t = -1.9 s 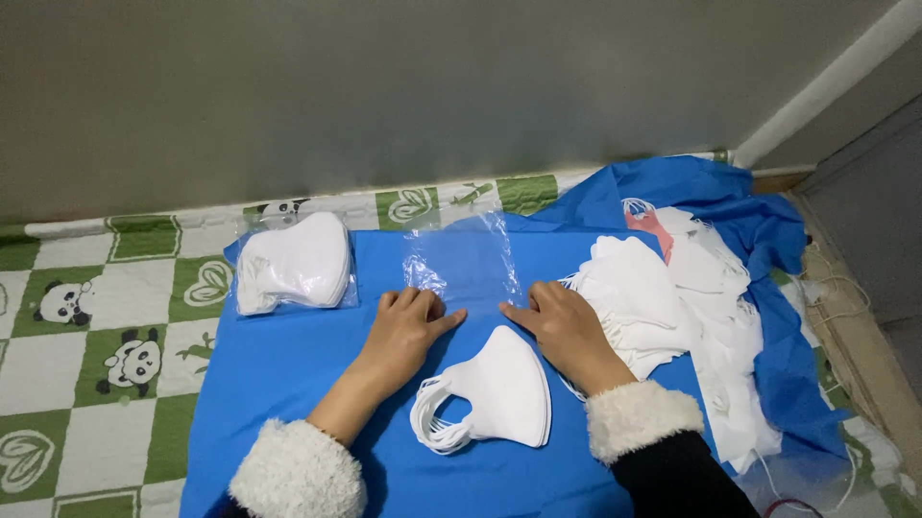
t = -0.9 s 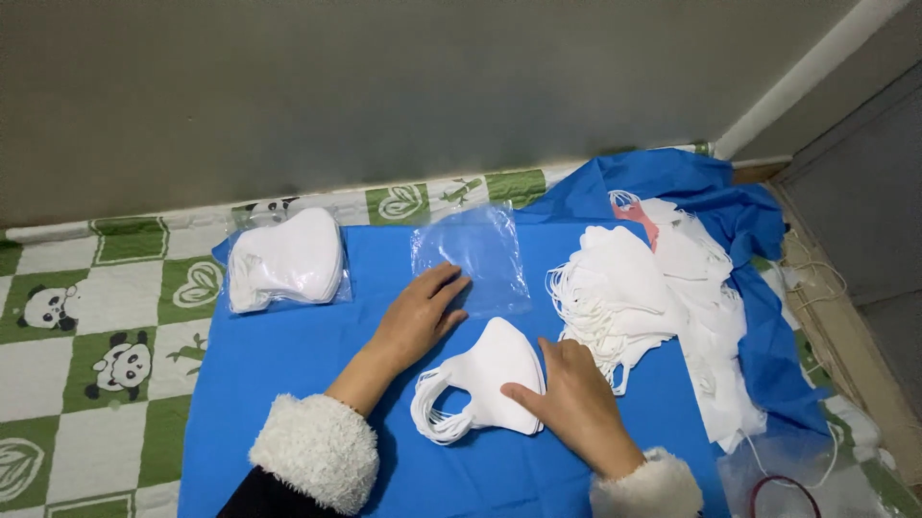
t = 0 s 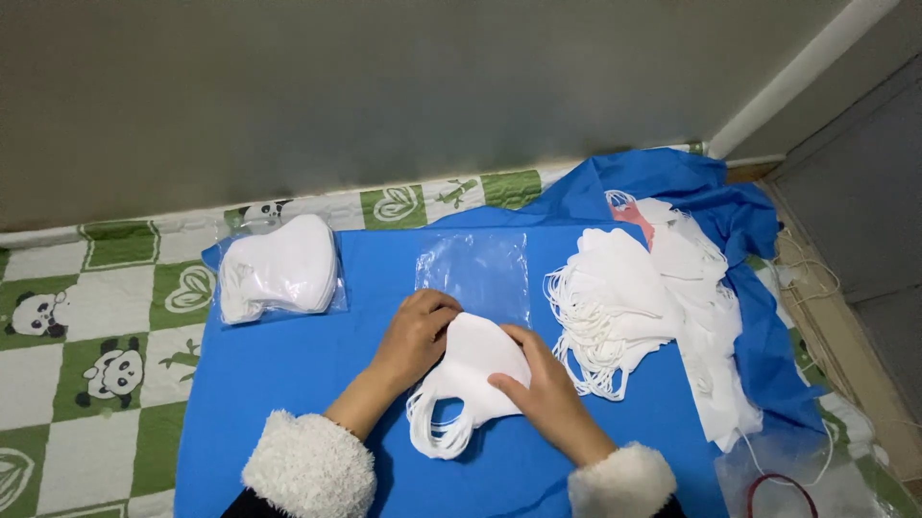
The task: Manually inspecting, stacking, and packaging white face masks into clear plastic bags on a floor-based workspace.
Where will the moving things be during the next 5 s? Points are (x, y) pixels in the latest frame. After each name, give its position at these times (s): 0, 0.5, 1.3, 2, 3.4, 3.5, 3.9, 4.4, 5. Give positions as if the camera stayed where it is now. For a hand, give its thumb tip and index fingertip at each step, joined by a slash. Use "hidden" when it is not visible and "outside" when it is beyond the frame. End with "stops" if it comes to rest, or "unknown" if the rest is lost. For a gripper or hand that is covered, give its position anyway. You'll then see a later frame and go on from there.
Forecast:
stack of white face masks: (474, 374) (474, 376) (475, 370) (484, 344) (492, 318) (491, 317) (490, 309) stops
clear plastic bag: (473, 281) (467, 280) (471, 278) (486, 267) (490, 260) (487, 258) (481, 258) stops
left hand: (455, 328)/(461, 320) (458, 319)/(463, 309) (454, 334)/(468, 322) (444, 328)/(451, 316) (442, 314)/(444, 307) (439, 313)/(444, 306) (442, 315)/(445, 313) (456, 308)/(464, 289) (479, 340)/(470, 291)
right hand: (495, 383)/(502, 333) (495, 377)/(487, 336) (490, 421)/(484, 354) (496, 389)/(471, 328) (486, 340)/(464, 295) (484, 337)/(461, 292) (484, 331)/(464, 285) (490, 343)/(496, 293) (500, 368)/(514, 310)

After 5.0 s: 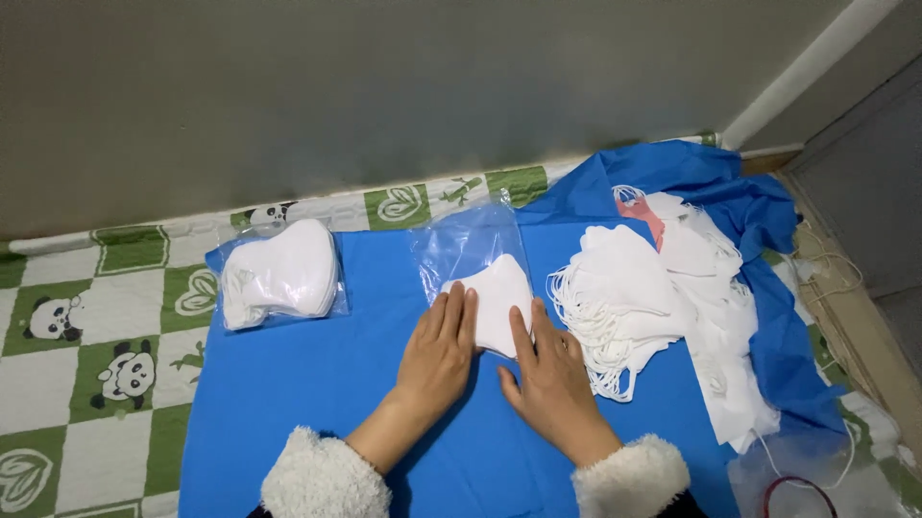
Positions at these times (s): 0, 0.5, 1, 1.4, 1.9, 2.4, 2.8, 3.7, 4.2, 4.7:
stack of white face masks: (486, 308) (490, 329) (490, 354) (489, 343) (497, 308) (498, 307) (500, 306) (511, 292) stops
clear plastic bag: (473, 260) (481, 273) (481, 292) (482, 291) (496, 294) (500, 295) (498, 295) (514, 298) stops
left hand: (478, 340)/(468, 290) (491, 372)/(475, 307) (496, 403)/(480, 324) (487, 377)/(478, 307) (495, 340)/(492, 292) (478, 340)/(490, 312) (479, 347)/(493, 314) (494, 329)/(499, 315) (471, 358)/(479, 331) (480, 342)/(464, 305)
right hand: (501, 368)/(514, 309) (543, 398)/(531, 330) (552, 392)/(542, 349) (553, 388)/(541, 350) (554, 390)/(540, 353) (542, 399)/(528, 367) (496, 406)/(476, 372) (499, 408)/(475, 381) stops

